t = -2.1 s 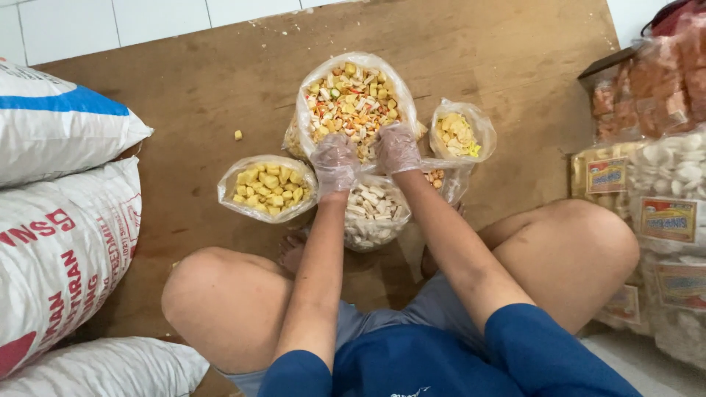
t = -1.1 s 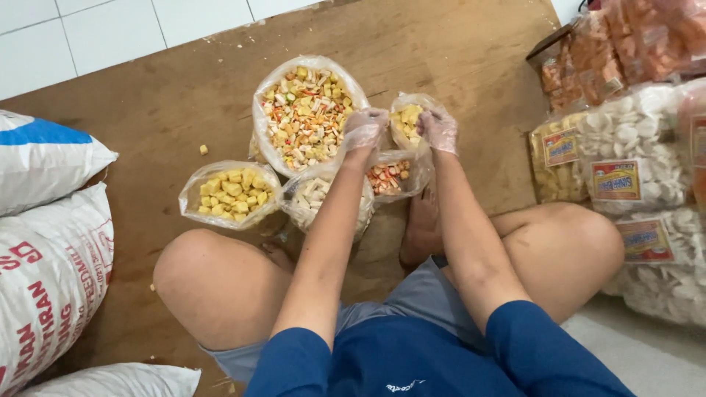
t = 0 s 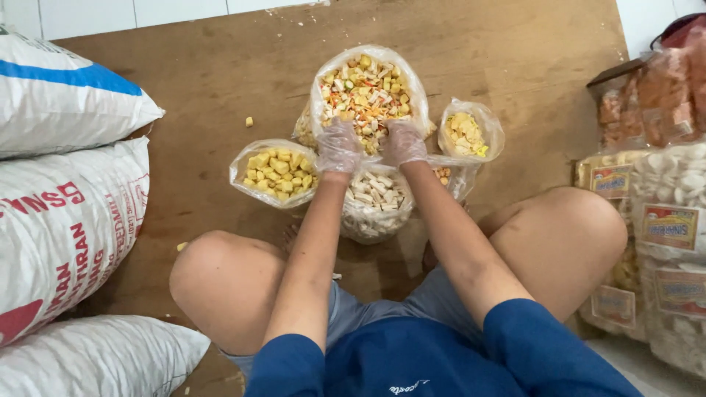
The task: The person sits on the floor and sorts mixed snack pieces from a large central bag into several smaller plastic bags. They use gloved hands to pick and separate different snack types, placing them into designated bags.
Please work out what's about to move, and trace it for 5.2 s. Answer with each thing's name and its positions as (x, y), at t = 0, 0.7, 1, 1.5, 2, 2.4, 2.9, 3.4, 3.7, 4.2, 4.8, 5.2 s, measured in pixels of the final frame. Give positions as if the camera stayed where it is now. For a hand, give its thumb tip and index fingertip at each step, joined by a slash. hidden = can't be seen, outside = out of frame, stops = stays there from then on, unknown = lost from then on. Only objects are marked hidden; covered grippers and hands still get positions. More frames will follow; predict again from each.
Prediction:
left hand: (350, 142)/(347, 140) (352, 137)/(343, 124) (346, 131)/(342, 122) (340, 131)/(333, 124) (362, 102)/(358, 86) (335, 116)/(334, 114) (278, 144)/(272, 148) (340, 119)/(339, 124) (363, 113)/(361, 121) (375, 118)/(373, 120) (380, 126)/(379, 129) (376, 111)/(373, 115)
right hand: (382, 143)/(381, 131) (372, 141)/(373, 129) (368, 142)/(368, 130) (371, 116)/(371, 111) (386, 94)/(387, 82) (388, 96)/(388, 88) (367, 152)/(365, 159) (388, 127)/(390, 120) (391, 120)/(391, 108) (387, 121)/(385, 113) (385, 126)/(387, 123) (380, 116)/(382, 113)

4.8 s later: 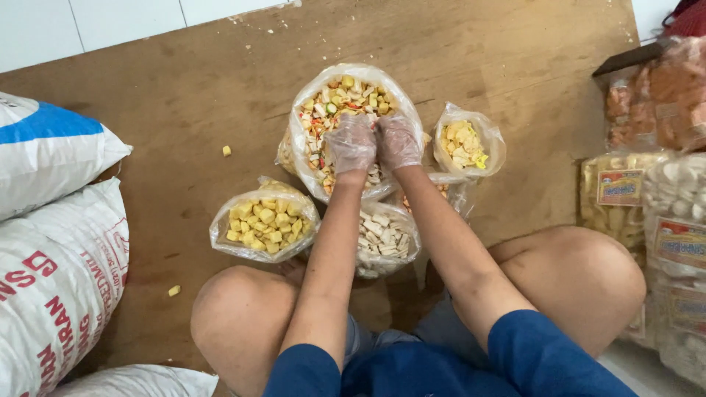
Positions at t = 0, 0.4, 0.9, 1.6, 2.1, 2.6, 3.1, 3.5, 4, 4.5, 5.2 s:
left hand: (368, 134)/(367, 135) (362, 124)/(360, 128) (364, 175)/(360, 169) (331, 165)/(330, 166) (350, 149)/(350, 148) (353, 152)/(351, 155) (345, 151)/(341, 154) (358, 135)/(356, 145) (425, 167)/(421, 172) (391, 166)/(390, 169) (341, 163)/(338, 161)
right hand: (374, 134)/(376, 130) (367, 126)/(370, 122) (375, 150)/(376, 152) (376, 158)/(382, 155) (377, 133)/(375, 122) (371, 128)/(368, 127) (373, 127)/(368, 125) (380, 119)/(377, 114) (446, 151)/(444, 151) (430, 155)/(438, 155) (367, 148)/(363, 139)

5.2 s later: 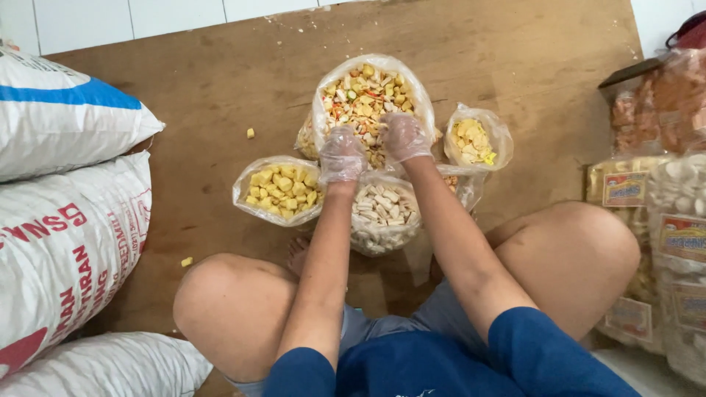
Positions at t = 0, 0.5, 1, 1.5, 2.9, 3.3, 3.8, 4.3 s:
small orange snack piece: hidden hidden hidden hidden hidden (369, 153) (378, 141) (388, 129)
left hand: (356, 146)/(353, 144) (368, 148)/(366, 138) (363, 139)/(365, 139) (354, 110)/(352, 108) (356, 108)/(353, 103) (354, 107)/(350, 103) (355, 107)/(350, 104) (348, 105)/(347, 103)
right hand: (380, 133)/(377, 125) (388, 142)/(389, 139) (382, 132)/(385, 127) (374, 113)/(377, 107) (371, 177)/(373, 178) (373, 151)/(364, 148) (369, 146)/(361, 146) (387, 110)/(371, 117)

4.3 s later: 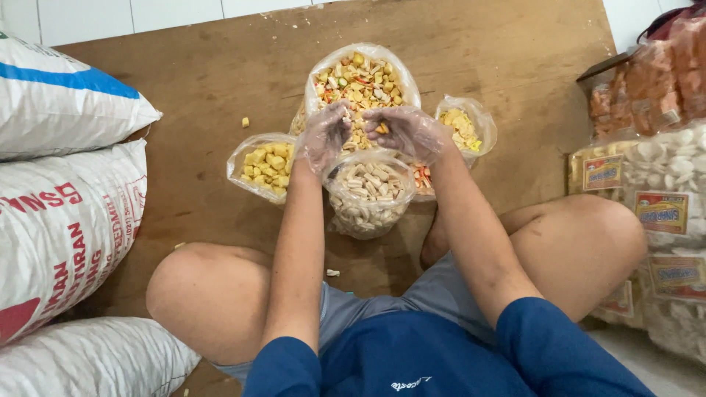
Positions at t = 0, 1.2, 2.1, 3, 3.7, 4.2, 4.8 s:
small orange snack piece: (382, 128) (444, 146) hidden hidden hidden hidden hidden
left hand: (344, 107)/(343, 105) (433, 164)/(432, 158) (363, 154)/(357, 153) (355, 136)/(345, 134) (350, 137)/(343, 140) (362, 153)/(353, 152) (356, 142)/(352, 149)
right hand: (381, 110)/(366, 117) (433, 137)/(434, 141) (383, 129)/(382, 116) (366, 139)/(375, 129) (372, 142)/(378, 130) (383, 166)/(386, 152) (365, 130)/(378, 135)

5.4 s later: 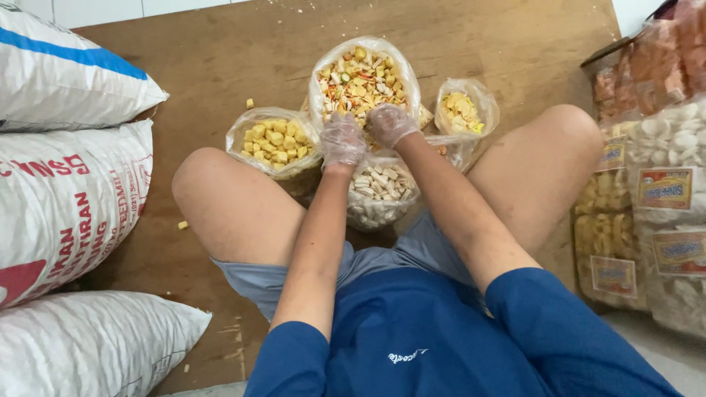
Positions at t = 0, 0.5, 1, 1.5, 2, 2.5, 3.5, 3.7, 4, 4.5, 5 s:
left hand: (360, 133)/(351, 120) (352, 121)/(340, 112) (339, 112)/(340, 117) (351, 105)/(346, 107) (356, 104)/(348, 105) (353, 103)/(347, 105) (398, 128)/(399, 130) (429, 138)/(436, 137) (427, 140)/(433, 137) (367, 144)/(364, 146) (363, 146)/(363, 149)
right hand: (371, 134)/(372, 126) (361, 134)/(364, 125) (369, 130)/(375, 128) (367, 105)/(368, 110) (367, 103)/(367, 105) (364, 148)/(365, 149) (468, 71)/(462, 85) (477, 76)/(476, 81) (464, 65)/(465, 63) (429, 108)/(430, 112) (435, 135)/(446, 134)

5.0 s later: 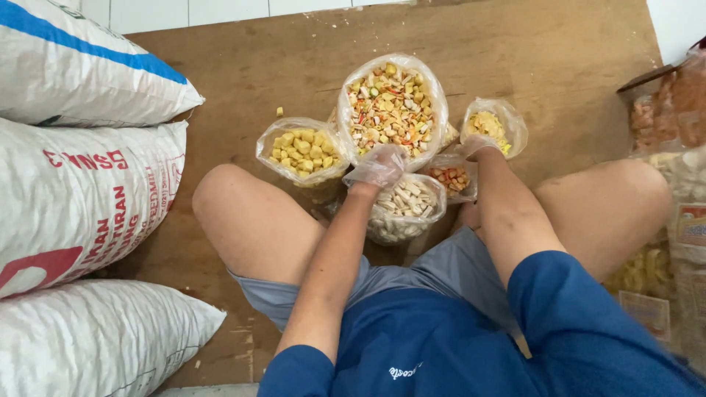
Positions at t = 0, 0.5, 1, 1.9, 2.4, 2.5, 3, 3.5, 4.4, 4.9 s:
left hand: (384, 153)/(383, 156) (385, 146)/(378, 149) (394, 142)/(385, 146) (376, 138)/(372, 136) (371, 138)/(372, 140) (383, 125)/(374, 130) (336, 109)/(332, 109) (311, 118)/(307, 122) (377, 146)/(374, 143) (377, 122)/(378, 121)
right hand: (457, 148)/(468, 147) (454, 158)/(464, 153) (451, 138)/(459, 135) (383, 141)/(383, 131) (384, 130)/(389, 123) (384, 118)/(388, 116) (366, 104)/(369, 95) (324, 131)/(326, 127) (402, 136)/(406, 135) (397, 138)/(399, 135)

